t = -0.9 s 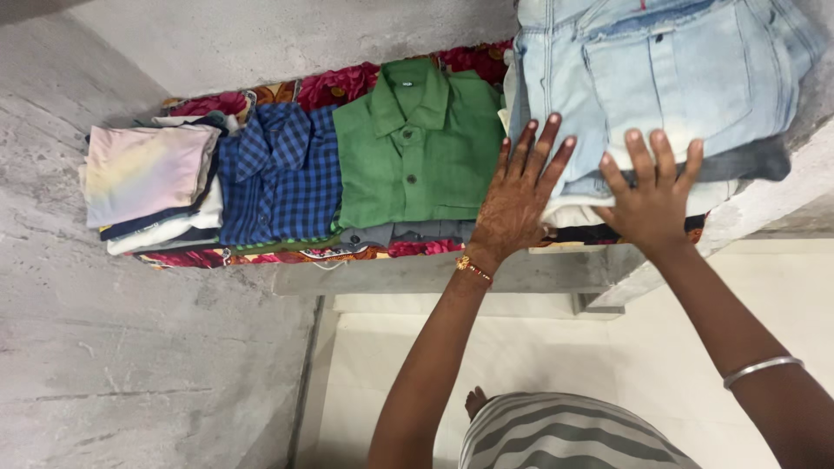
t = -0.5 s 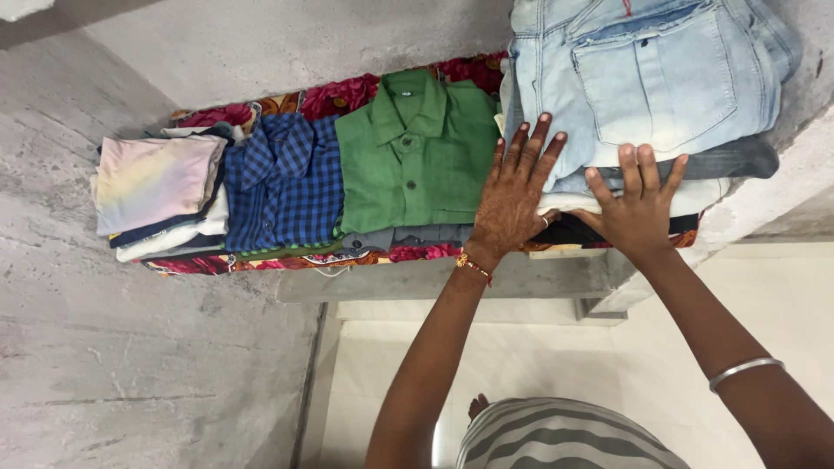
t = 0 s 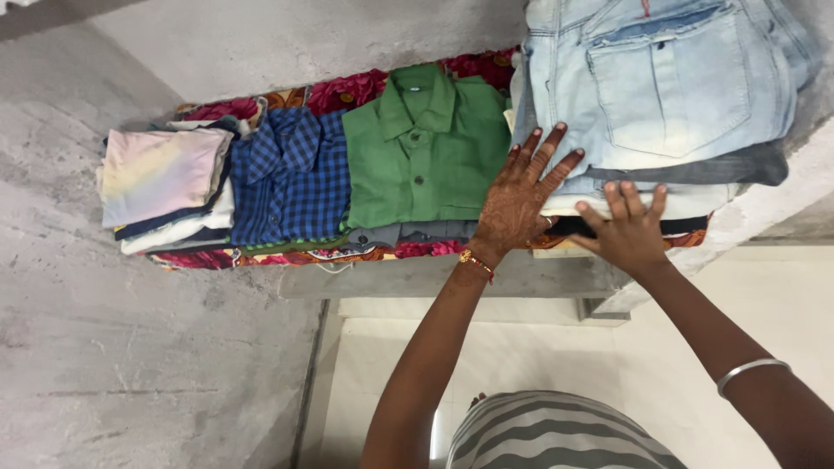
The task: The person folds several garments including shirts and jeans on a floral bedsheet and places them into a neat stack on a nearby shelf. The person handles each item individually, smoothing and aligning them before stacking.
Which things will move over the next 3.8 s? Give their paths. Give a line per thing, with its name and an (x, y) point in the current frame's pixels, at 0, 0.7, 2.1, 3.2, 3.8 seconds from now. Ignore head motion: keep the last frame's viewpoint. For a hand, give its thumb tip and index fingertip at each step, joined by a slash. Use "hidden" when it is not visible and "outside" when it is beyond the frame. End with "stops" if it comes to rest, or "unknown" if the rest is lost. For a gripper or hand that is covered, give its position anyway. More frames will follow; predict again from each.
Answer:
folded light blue jeans: (658, 78) (658, 67) (635, 63) (631, 73) (654, 67)
left hand: (551, 212)/(585, 148) (581, 129)/(566, 86) (567, 45)/(538, 11) (621, 69)/(620, 4) (492, 121)/(470, 87)
right hand: (569, 237)/(579, 199) (626, 161)/(642, 124) (681, 7)/outside (642, 22)/outside (525, 117)/(533, 63)

